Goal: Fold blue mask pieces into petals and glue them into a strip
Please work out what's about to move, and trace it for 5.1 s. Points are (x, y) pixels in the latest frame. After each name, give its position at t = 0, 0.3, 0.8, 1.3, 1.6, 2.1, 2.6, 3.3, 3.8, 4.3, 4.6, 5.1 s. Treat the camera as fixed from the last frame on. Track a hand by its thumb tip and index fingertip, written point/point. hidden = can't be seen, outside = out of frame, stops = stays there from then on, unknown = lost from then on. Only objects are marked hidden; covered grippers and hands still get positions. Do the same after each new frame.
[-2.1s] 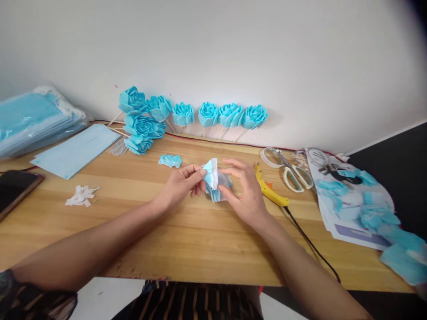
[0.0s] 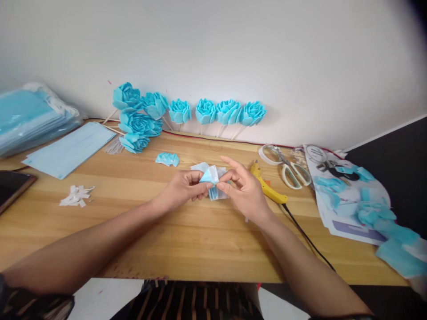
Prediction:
blue mask piece petal: (209, 175) (209, 176) (208, 175) (209, 176) (210, 177) (207, 173) (207, 172) (210, 172) (212, 175) (211, 181) (211, 184) (214, 176)
left hand: (216, 186)/(205, 191) (215, 186)/(204, 192) (213, 185)/(203, 190) (215, 188)/(203, 192) (215, 188)/(202, 192) (212, 183)/(201, 188) (212, 182)/(201, 188) (202, 162)/(205, 188) (200, 163)/(208, 190) (201, 163)/(216, 183) (199, 160)/(215, 174) (213, 175)/(206, 178)
right hand: (216, 183)/(218, 156) (217, 183)/(217, 155) (224, 178)/(221, 151) (234, 168)/(234, 177) (239, 168)/(240, 184) (231, 170)/(222, 172) (228, 171)/(221, 170) (233, 168)/(227, 163) (222, 182)/(223, 155) (224, 185)/(218, 165) (224, 188)/(216, 169) (219, 185)/(223, 154)

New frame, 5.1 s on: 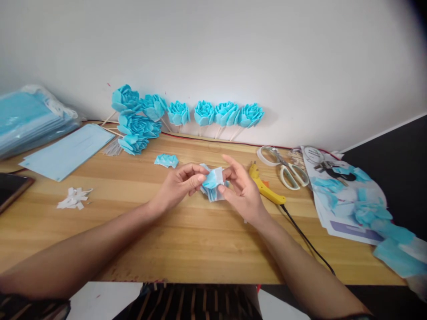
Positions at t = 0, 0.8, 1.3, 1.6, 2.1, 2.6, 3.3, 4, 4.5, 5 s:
blue mask piece petal: (213, 178) (211, 183) (216, 191) (212, 191) (210, 187) (210, 186) (213, 188) (211, 187) (209, 184) (210, 183)
left hand: (212, 176)/(205, 179) (211, 190)/(198, 193) (215, 191)/(202, 201) (211, 187)/(199, 198) (213, 184)/(199, 195) (212, 182)/(200, 194) (210, 185)/(199, 198) (211, 179)/(200, 196) stops
right hand: (218, 186)/(221, 156) (224, 179)/(220, 164) (221, 182)/(217, 182) (220, 183)/(214, 183) (221, 184)/(210, 184) (223, 186)/(210, 183) (223, 175)/(213, 176) (224, 181)/(213, 183) (220, 183)/(216, 167) (215, 187)/(214, 165)

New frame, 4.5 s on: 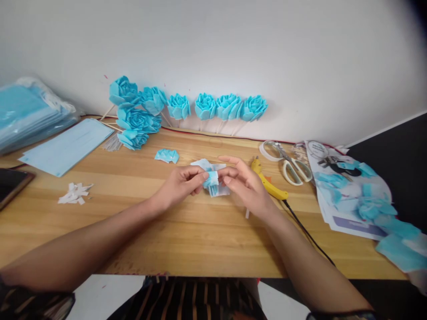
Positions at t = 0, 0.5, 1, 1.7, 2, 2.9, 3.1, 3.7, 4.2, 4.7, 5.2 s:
blue mask piece petal: (211, 179) (212, 178) (214, 179) (214, 174) (214, 175) (213, 176) (212, 176) (213, 172) (211, 173) (211, 173) (209, 170)
left hand: (211, 175)/(198, 190) (212, 175)/(199, 191) (212, 178)/(199, 192) (219, 181)/(208, 179) (215, 177)/(203, 183) (216, 184)/(205, 186) (215, 182)/(205, 186) (218, 178)/(208, 174) (214, 180)/(206, 183) stops
right hand: (222, 178)/(217, 161) (217, 182)/(216, 160) (218, 181)/(214, 162) (222, 176)/(222, 154) (220, 177)/(220, 155) (221, 177)/(222, 152) (221, 178)/(220, 155) (223, 175)/(226, 151) (219, 175)/(225, 151) (220, 175)/(229, 150) (231, 166)/(232, 149)

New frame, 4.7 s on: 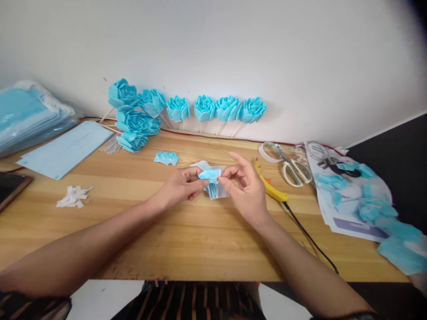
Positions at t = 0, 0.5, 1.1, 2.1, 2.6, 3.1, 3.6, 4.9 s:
blue mask piece petal: (210, 175) (208, 172) (213, 182) (220, 185) (227, 176) (222, 175) (217, 180) (213, 177)
left hand: (213, 183)/(205, 186) (213, 181)/(205, 183) (214, 191)/(203, 191) (215, 191)/(209, 192) (214, 177)/(200, 189) (215, 183)/(206, 187) (216, 184)/(207, 187) (209, 172)/(196, 189)
right hand: (220, 178)/(228, 153) (231, 168)/(232, 152) (223, 178)/(217, 160) (220, 188)/(210, 166) (225, 177)/(221, 157) (223, 174)/(217, 161) (216, 182)/(212, 164) (218, 180)/(215, 163)

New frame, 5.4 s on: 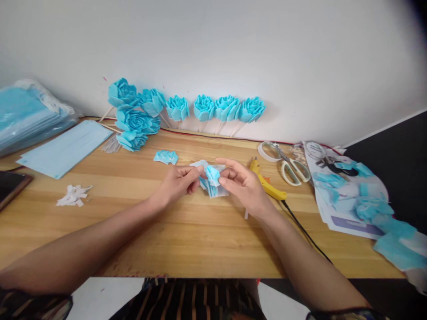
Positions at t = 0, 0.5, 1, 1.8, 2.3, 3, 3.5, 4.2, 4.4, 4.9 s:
blue mask piece petal: (213, 175) (211, 177) (208, 176) (212, 187) (218, 183) (215, 180) (210, 184) (174, 141) (167, 156) (171, 182)
yellow hot glue gun: (264, 183) (264, 183) (264, 183) (264, 183) (264, 183) (264, 183) (264, 183) (263, 175) (289, 156) (205, 143)
left hand: (206, 166)/(198, 188) (211, 171)/(200, 187) (210, 174)/(199, 183) (212, 176)/(198, 199) (207, 167)/(208, 180) (210, 170)/(203, 180) (210, 178)/(205, 183) (171, 131)/(168, 139) (164, 148)/(161, 156) (175, 175)/(172, 180)
right hand: (217, 179)/(214, 161) (217, 181)/(214, 162) (215, 182)/(212, 163) (215, 184)/(210, 169) (222, 176)/(221, 158) (219, 177)/(221, 158) (215, 178)/(211, 161) (266, 185)/(265, 162) (283, 160)/(271, 152) (201, 152)/(194, 148)

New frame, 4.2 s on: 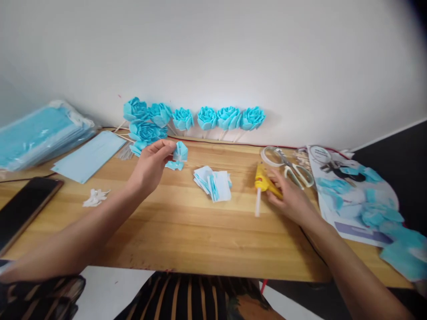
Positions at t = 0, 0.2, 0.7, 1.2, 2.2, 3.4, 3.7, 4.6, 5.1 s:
blue mask piece petal: (180, 152) (174, 165) (177, 188) (177, 188) (171, 180) (173, 185) (173, 185) (179, 177) (188, 176)
yellow hot glue gun: (264, 181) (286, 166) (210, 155) (203, 155) (202, 152) (198, 154) (197, 153) (247, 181) (254, 181)
left hand: (177, 144)/(175, 150) (171, 158)/(168, 164) (181, 181)/(178, 186) (180, 181)/(178, 186) (172, 173)/(173, 179) (174, 177)/(171, 185) (174, 177)/(171, 184) (181, 170)/(178, 176) (182, 159)/(184, 163)
right hand: (267, 190)/(267, 168) (281, 169)/(271, 160) (205, 161)/(199, 155) (198, 163)/(193, 155) (197, 159)/(195, 158) (194, 163)/(191, 161) (194, 162)/(191, 160) (245, 173)/(235, 171) (200, 172)/(198, 177)

